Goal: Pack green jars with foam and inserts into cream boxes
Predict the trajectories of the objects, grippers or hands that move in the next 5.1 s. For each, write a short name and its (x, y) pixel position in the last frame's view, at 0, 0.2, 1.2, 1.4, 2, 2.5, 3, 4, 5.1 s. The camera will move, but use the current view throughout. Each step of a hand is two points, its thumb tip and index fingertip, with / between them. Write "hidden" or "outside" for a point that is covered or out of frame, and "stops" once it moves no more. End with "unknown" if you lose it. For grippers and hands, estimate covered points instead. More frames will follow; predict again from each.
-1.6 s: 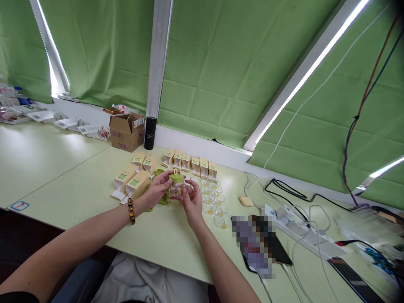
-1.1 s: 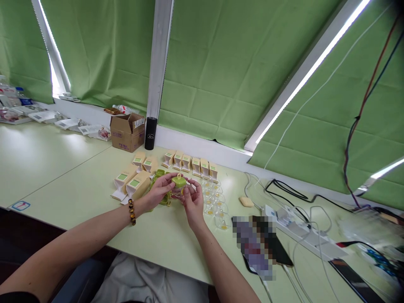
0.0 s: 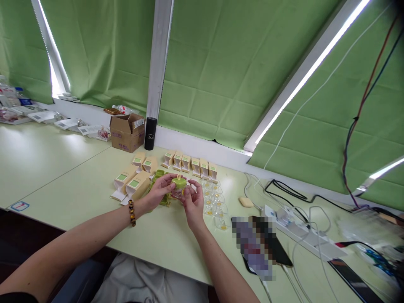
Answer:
clear jar with green lid: (179, 186) (179, 186) (180, 188) (181, 189) (181, 188) (183, 186) (183, 182) (188, 183) (180, 187)
left hand: (176, 185)/(179, 178) (175, 185)/(179, 178) (178, 186)/(182, 178) (180, 188)/(183, 181) (177, 185)/(182, 179) (182, 191)/(181, 177) (179, 186)/(181, 174) (175, 182)/(180, 175) (181, 188)/(181, 178)
right hand: (186, 188)/(189, 183) (187, 188)/(190, 183) (188, 188)/(190, 182) (189, 188)/(191, 182) (188, 188)/(191, 182) (190, 186)/(192, 181) (184, 191)/(191, 180) (195, 185)/(194, 180) (181, 196)/(186, 183)

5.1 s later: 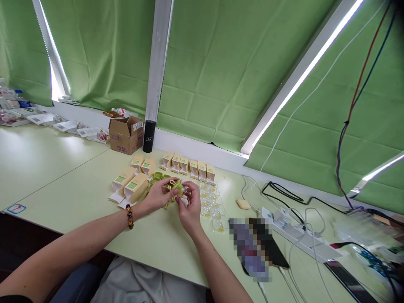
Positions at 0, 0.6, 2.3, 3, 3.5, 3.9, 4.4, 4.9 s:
clear jar with green lid: (178, 189) (178, 210) stops
cream box with green label: (166, 161) (166, 161) hidden (176, 148) (188, 176) (191, 176) (189, 177) (182, 186)
left hand: (179, 190)/(179, 180) (179, 216)/(182, 209) unknown
right hand: (179, 198)/(184, 185) (198, 193)/(204, 185) (194, 191)/(197, 185) (192, 185)/(197, 180) (191, 186)/(196, 179) (194, 187)/(199, 179) (192, 189)/(197, 179) (186, 192)/(196, 180)

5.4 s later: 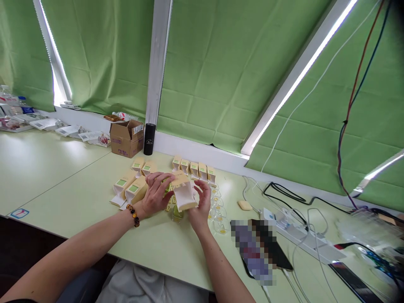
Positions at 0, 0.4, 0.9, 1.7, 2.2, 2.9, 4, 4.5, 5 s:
cream box with green label: (183, 189) (175, 175) (181, 181) (182, 181) (184, 180) (182, 180) (182, 179) (182, 178) (184, 171)
left hand: (171, 190)/(174, 179) (169, 180)/(167, 167) unknown
right hand: (189, 193)/(198, 182) (185, 195)/(193, 180) (186, 194)/(185, 182) (184, 193)/(186, 183) (186, 191)/(187, 182) (187, 193)/(186, 182) stops

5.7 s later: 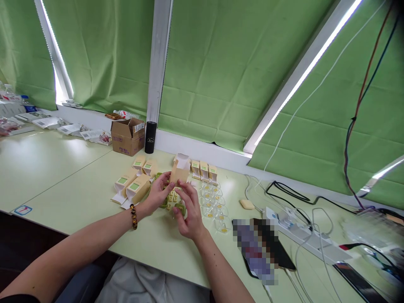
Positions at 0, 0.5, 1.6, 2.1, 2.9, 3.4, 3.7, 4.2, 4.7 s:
clear jar with green lid: hidden hidden (207, 187) (206, 187) (199, 191) (200, 195) (190, 200) (187, 202) (179, 206)
cream box with green label: (180, 172) (176, 172) (180, 186) (181, 211) (183, 213) (184, 214) (181, 214) stops
left hand: (176, 182)/(175, 174) (177, 183)/(174, 174) (175, 199)/(175, 187) (174, 208)/(179, 194) (179, 204)/(186, 203) (182, 209)/(187, 210) (179, 206)/(185, 200) (170, 205)/(184, 192) (171, 204)/(184, 191)
right hand: (177, 208)/(176, 189) (179, 205)/(177, 189) (208, 190)/(209, 180) (206, 190)/(209, 179) (201, 197)/(203, 183) (202, 200)/(204, 186) (193, 207)/(193, 192) (189, 209)/(188, 196) (186, 209)/(184, 207)

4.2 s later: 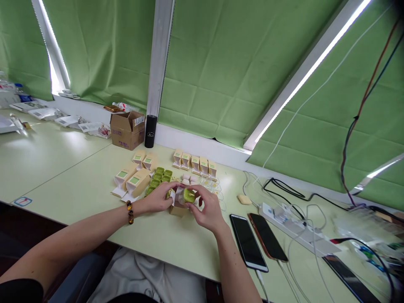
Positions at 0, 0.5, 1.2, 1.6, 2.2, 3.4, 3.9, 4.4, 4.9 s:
clear jar with green lid: (186, 196) (178, 201) (179, 203) (179, 204) hidden hidden hidden hidden hidden
left hand: (169, 199)/(183, 186) (171, 198)/(184, 186) (170, 199)/(184, 186) (174, 195)/(183, 187) (176, 198)/(179, 186) (175, 201)/(175, 206) (174, 201)/(174, 205) (174, 203)/(174, 207) (174, 198)/(175, 202)
right hand: (188, 203)/(187, 191) (185, 203)/(184, 201) (182, 201)/(181, 204) (196, 195)/(194, 190) (187, 200)/(191, 187) (189, 207)/(188, 207) (188, 206)/(189, 210) (188, 207)/(188, 210) (191, 208)/(190, 210)

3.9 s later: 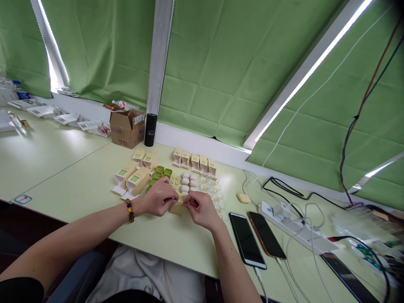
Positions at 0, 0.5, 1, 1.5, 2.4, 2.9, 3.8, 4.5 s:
cream box with green label: (179, 205) (180, 205) (180, 205) (177, 206) (178, 207) (179, 204) hidden (167, 148)
left hand: (174, 200)/(174, 204) (174, 201)/(174, 205) (174, 197)/(175, 201) (173, 190)/(166, 197) (179, 197)/(180, 192) (178, 207)/(186, 195) (166, 159)/(169, 153) (168, 162)/(169, 159)
right hand: (187, 205)/(188, 208) (188, 206)/(188, 208) (190, 206)/(190, 208) (191, 207)/(191, 201) (199, 197)/(195, 192) (201, 190)/(197, 185) (192, 192)/(190, 186) (187, 196)/(184, 191)

